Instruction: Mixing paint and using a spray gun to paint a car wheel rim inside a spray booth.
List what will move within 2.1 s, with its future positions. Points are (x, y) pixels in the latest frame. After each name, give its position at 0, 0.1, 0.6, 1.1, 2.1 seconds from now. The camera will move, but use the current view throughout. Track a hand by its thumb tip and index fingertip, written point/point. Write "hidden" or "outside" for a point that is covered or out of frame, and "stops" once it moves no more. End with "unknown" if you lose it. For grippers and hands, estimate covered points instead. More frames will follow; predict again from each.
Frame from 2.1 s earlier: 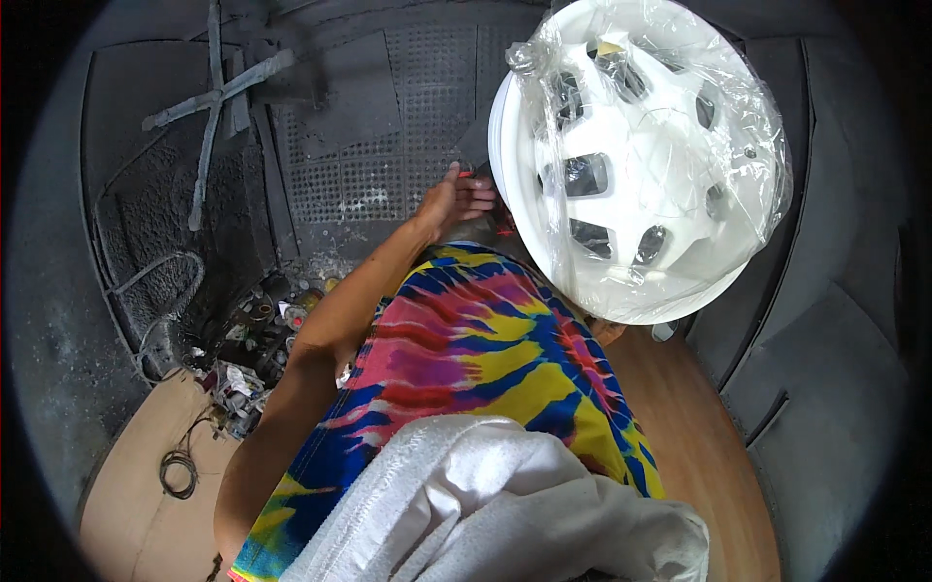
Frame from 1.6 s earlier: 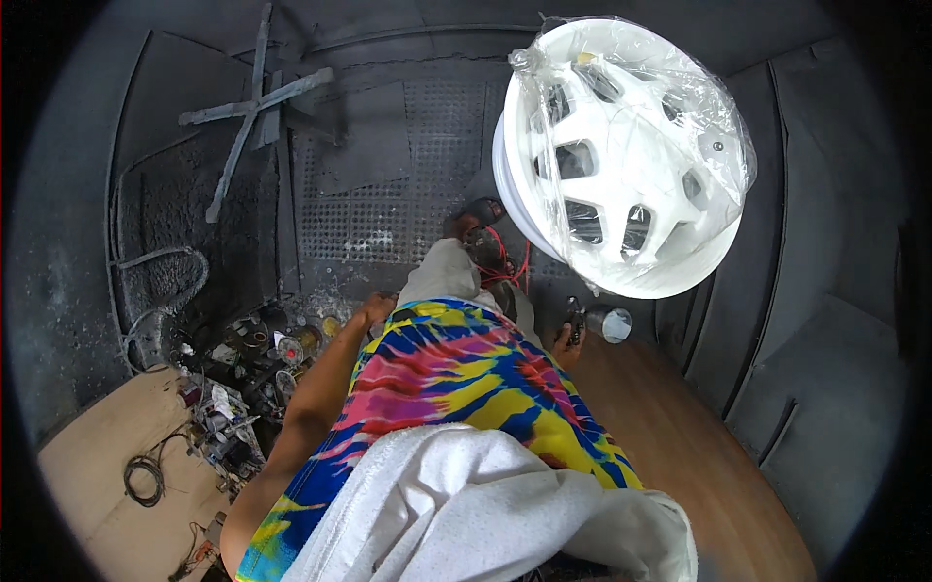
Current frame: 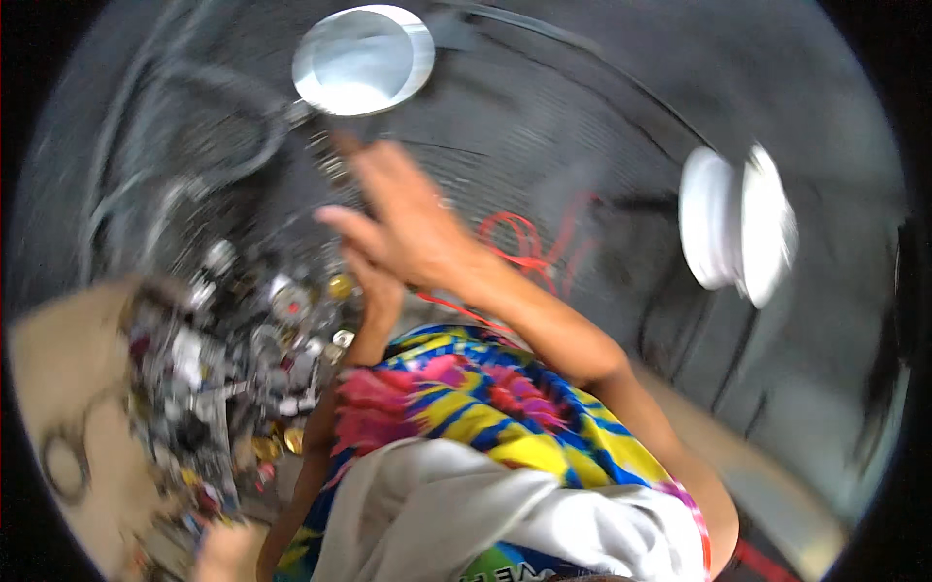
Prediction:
metal spray gun with cup: (338, 102) (320, 91) (170, 166) (141, 200) (130, 211)
left hand: (407, 220)/(398, 209) (350, 195)/(351, 195) (186, 227)/(197, 235) (158, 253)/(170, 262) (148, 255)/(140, 278)
right hand: (342, 216)/(355, 147) (368, 224)/(372, 152) (523, 281)/(525, 272) (534, 279)/(537, 275) (547, 286)/(550, 284)

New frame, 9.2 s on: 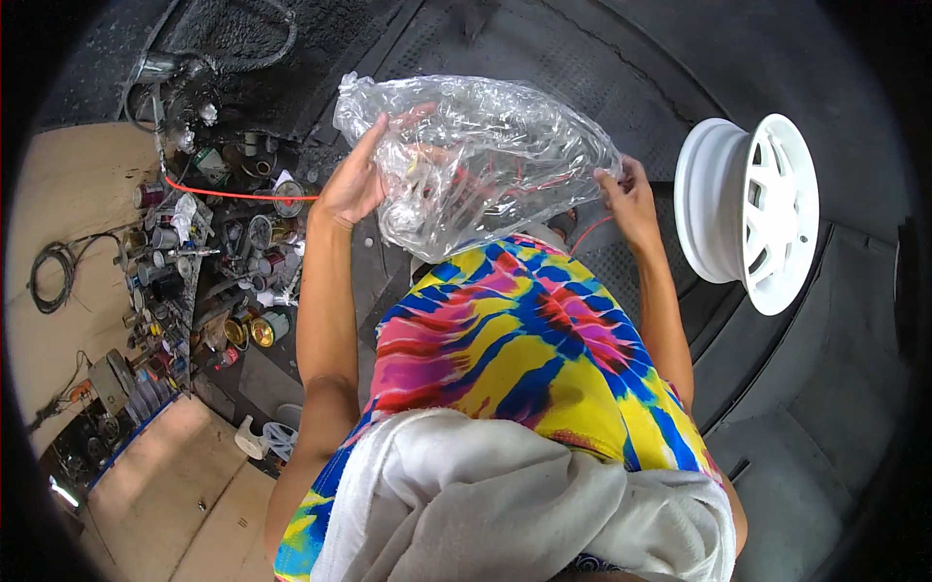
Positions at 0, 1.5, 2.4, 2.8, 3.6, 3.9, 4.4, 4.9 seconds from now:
clear plastic cover: (473, 160) (453, 181) (478, 179) (480, 181) (471, 177) (480, 181) (484, 178) (538, 251)
left hand: (386, 115)/(432, 114) (466, 198)/(474, 200) (501, 235)/(505, 203) (507, 200)/(505, 178) (509, 223)/(507, 202) (510, 226)/(508, 197) (481, 188)/(492, 177) (583, 220)/(567, 181)
right hand: (605, 170)/(611, 161) (509, 192)/(509, 179) (534, 198)/(527, 223) (546, 206)/(549, 191) (526, 220)/(534, 216) (548, 196)/(536, 206) (512, 245)/(532, 161) (486, 244)/(500, 228)

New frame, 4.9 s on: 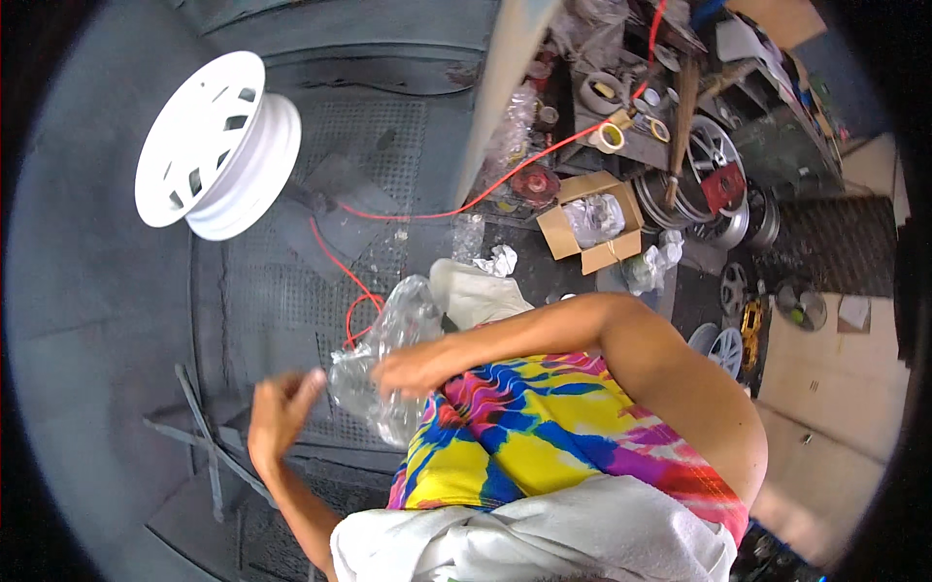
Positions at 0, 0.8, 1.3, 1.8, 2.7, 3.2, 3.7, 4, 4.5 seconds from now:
clear plastic cover: (390, 361) (510, 385) (596, 347) (651, 271) (657, 302) (641, 298) (606, 357) (587, 361) (505, 392)
narrow masking tape roll: (658, 129) (658, 129) (647, 134) (685, 131) (725, 122) (705, 140) (648, 122) stops
left hand: (330, 382)/(321, 397) (542, 223)/(536, 234) (571, 240)/(564, 246) (641, 139)/(633, 138) (664, 169)/(659, 173) (657, 163)/(648, 154) (607, 206)/(588, 203) (586, 203)/(569, 202) (483, 224)/(467, 221)
right hand: (408, 406)/(391, 403) (606, 170)/(604, 169) (634, 137)/(643, 143) (677, 150)/(668, 151) (671, 153)/(671, 153) (654, 181)/(640, 168) (647, 132)/(643, 137) (589, 170)/(589, 159) (521, 227)/(515, 214)

